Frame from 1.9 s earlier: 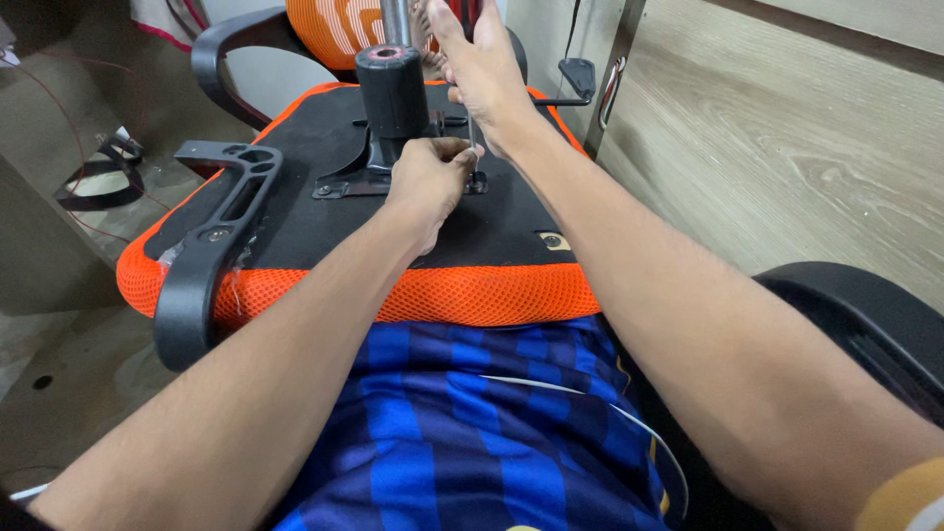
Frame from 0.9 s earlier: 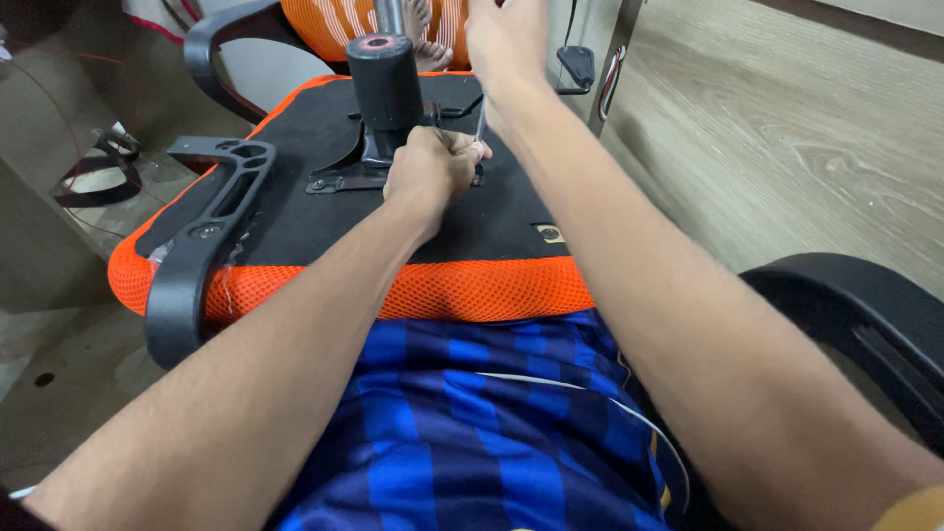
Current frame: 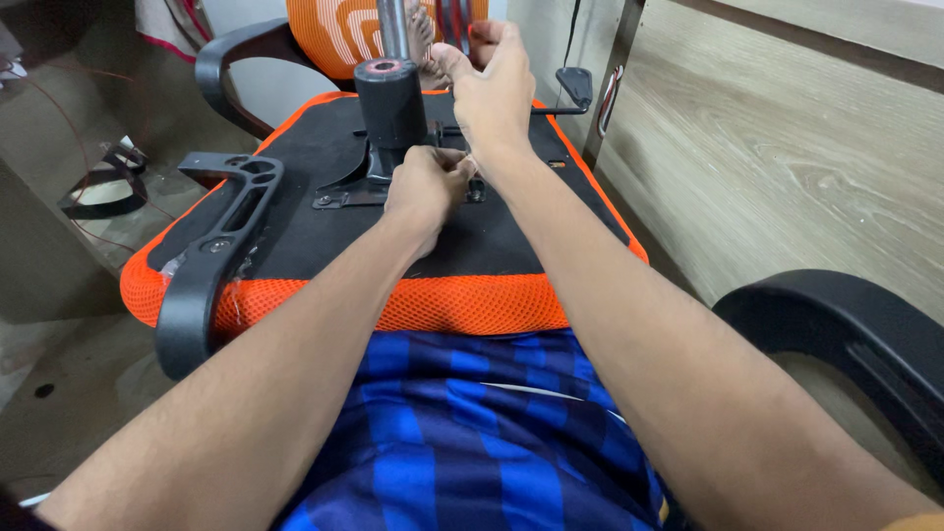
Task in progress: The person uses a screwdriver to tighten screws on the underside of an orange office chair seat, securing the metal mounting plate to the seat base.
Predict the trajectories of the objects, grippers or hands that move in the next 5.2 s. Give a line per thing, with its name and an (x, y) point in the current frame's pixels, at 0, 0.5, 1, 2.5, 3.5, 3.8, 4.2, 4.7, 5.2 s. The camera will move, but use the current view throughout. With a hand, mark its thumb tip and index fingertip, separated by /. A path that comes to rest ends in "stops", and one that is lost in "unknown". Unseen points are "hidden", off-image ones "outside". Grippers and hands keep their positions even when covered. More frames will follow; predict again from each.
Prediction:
red and black screwdriver: (459, 44) (457, 56) (463, 73) (460, 71) (493, 76) (473, 72) (466, 68) (488, 69) (488, 71)
left hand: (469, 163)/(466, 168) (465, 173)/(459, 169) (465, 173)/(459, 166) (461, 174)/(457, 172) (472, 178)/(460, 178) (473, 177)/(462, 182) (470, 174)/(459, 171) (472, 179)/(456, 174) (470, 185)/(462, 178)
right hand: (443, 45)/(467, 31) (449, 65)/(460, 51) (454, 62)/(469, 52) (453, 85)/(470, 81) (471, 89)/(477, 82) (470, 91)/(477, 84) (462, 89)/(472, 80) (469, 86)/(484, 82) (478, 89)/(488, 84)

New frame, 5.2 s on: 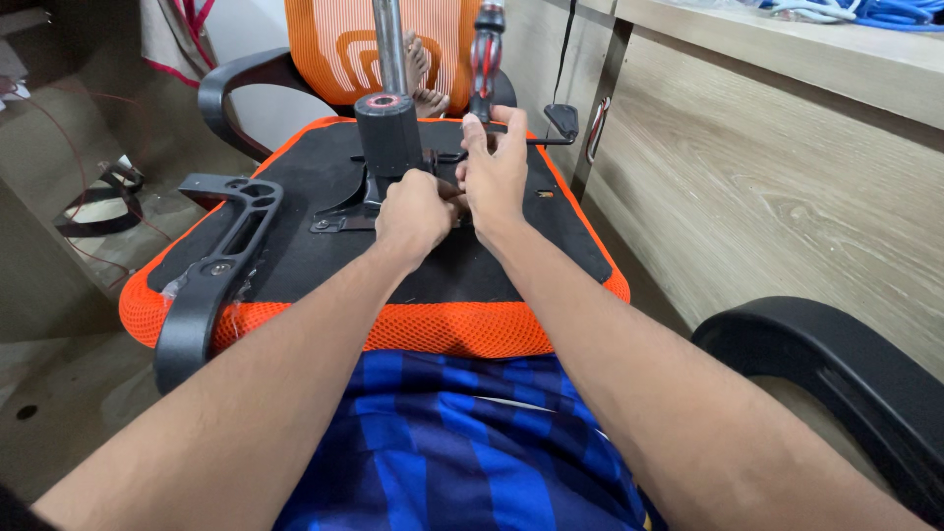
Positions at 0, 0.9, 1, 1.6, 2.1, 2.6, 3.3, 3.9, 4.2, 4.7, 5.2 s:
red and black screwdriver: (481, 103) (482, 102) (468, 101) (460, 101) (476, 103) (451, 101) (462, 101) (472, 98) (478, 97) (470, 96) (466, 95)
left hand: (463, 208)/(455, 202) (474, 199)/(464, 202) (474, 198)/(467, 199) (468, 199)/(467, 201) (474, 195)/(474, 202) (474, 193)/(472, 203) (468, 197)/(465, 203) (462, 201)/(455, 201) (476, 193)/(474, 198) stops
right hand: (471, 119)/(481, 115) (476, 116)/(478, 112) (470, 114)/(462, 107) (462, 124)/(467, 112) (461, 126)/(472, 109) (452, 119)/(450, 111) (454, 111)/(461, 109) (461, 111)/(466, 105) (471, 109)/(462, 113) (465, 109)/(457, 100) (462, 111)/(461, 106)

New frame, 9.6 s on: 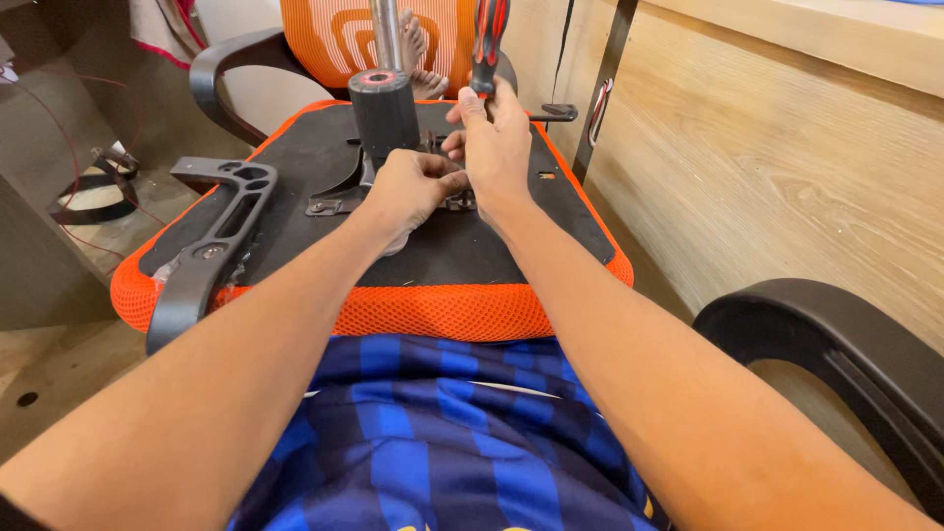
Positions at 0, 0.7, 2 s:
red and black screwdriver: (482, 78) (458, 72) (455, 72)
right hand: (466, 87)/(472, 79) (458, 89)/(463, 77) (463, 83)/(450, 64)

